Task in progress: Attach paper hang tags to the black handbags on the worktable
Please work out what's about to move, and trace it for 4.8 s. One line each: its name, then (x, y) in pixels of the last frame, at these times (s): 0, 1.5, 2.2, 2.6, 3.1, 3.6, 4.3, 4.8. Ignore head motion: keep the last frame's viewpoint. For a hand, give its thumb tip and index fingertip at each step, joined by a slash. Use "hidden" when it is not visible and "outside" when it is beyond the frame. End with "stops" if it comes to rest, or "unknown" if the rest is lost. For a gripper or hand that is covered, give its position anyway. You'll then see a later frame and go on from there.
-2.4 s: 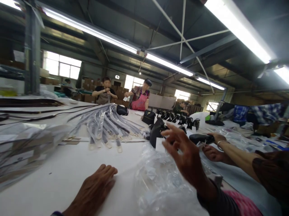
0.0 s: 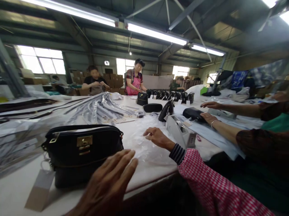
black handbag with gold padlock: (84, 154) (84, 154) (84, 154) (83, 155) (89, 155) stops
small white paper wrap: hidden (72, 200) (49, 206) (62, 183) (69, 168) (74, 162) (72, 160) (71, 159)
small white paper wrap: hidden hidden outside (30, 204) (43, 186) (48, 180) (45, 179) (45, 178)
left hand: (121, 174)/(136, 161) (69, 187)/(80, 180) (37, 203)/(60, 199) (60, 182)/(62, 189) (69, 168)/(73, 175) (73, 162)/(76, 168) (71, 158)/(75, 166) (70, 158)/(76, 166)
right hand: (146, 139)/(143, 138) (72, 188)/(85, 187) (43, 198)/(60, 203) (83, 153)/(71, 148) (81, 149)/(75, 150) (80, 150)/(75, 149) (83, 149)/(74, 149) (85, 150)/(76, 149)

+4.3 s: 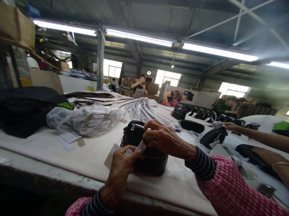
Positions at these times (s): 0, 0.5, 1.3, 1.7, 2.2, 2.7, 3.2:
small white paper wrap: (141, 148) (141, 147) (144, 145) (145, 145) stops
small white paper wrap: (128, 153) (128, 152) (131, 150) (133, 151) (137, 147) stops
left hand: (144, 146)/(140, 153) (143, 146)/(140, 153) (147, 143)/(145, 147) (148, 143)/(146, 145) (151, 138)/(148, 142) (153, 140)/(147, 141) (152, 139)/(147, 143)
right hand: (149, 143)/(145, 141) (149, 144)/(146, 141) (150, 143)/(145, 140) (151, 141)/(147, 138) (152, 143)/(148, 140) (151, 141)/(148, 139) (154, 141)/(149, 135)

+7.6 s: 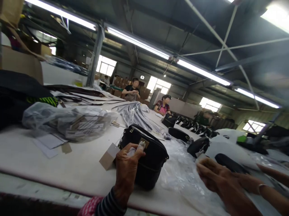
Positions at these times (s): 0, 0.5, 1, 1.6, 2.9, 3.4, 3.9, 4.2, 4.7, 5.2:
black handbag with gold padlock: (143, 157) (126, 152) (125, 152) (129, 153) (139, 156) (145, 156) (143, 157) (143, 157) (144, 157) (141, 155)
small white paper wrap: (131, 152) (132, 154) hidden hidden hidden hidden (131, 150) (125, 154) (126, 152) (118, 162)
left hand: (144, 146)/(141, 151) (141, 146)/(141, 152) (141, 148)/(142, 153) (141, 146)/(140, 151) (142, 147)/(139, 153) (146, 147)/(141, 154) (146, 146)/(142, 155) (140, 153)/(136, 154) (140, 147)/(137, 151) unknown
right hand: (187, 160)/(194, 169) (136, 140)/(141, 144) (141, 144)/(142, 146) (142, 148)/(143, 147) (143, 150)/(141, 146) (143, 152)/(145, 149) (148, 151)/(144, 145) (159, 148)/(164, 135) (156, 149)/(153, 145) (161, 152)/(162, 139)

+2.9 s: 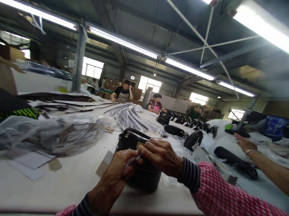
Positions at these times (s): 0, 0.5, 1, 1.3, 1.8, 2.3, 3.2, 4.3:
small white paper wrap: hidden hidden (129, 155) (124, 161) (124, 159) (118, 171) (101, 202) (116, 178)
left hand: (141, 150)/(138, 157) (145, 150)/(141, 158) (145, 149)/(142, 158) (139, 157)/(136, 159) (139, 151)/(137, 155) unknown
right hand: (142, 154)/(140, 149) (143, 155)/(144, 152) (148, 154)/(143, 148) (158, 148)/(161, 134) (155, 150)/(152, 146) (160, 152)/(160, 139) (100, 204)/(104, 208) (121, 172)/(124, 165)

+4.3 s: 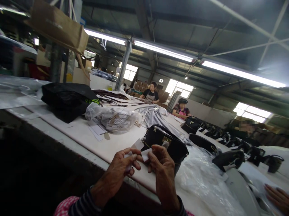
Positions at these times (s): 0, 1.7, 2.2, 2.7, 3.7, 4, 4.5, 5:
black handbag with gold padlock: (165, 148) hidden (165, 154) stops
small white paper wrap: (146, 155) hidden (154, 124) (151, 126) (157, 126) stops

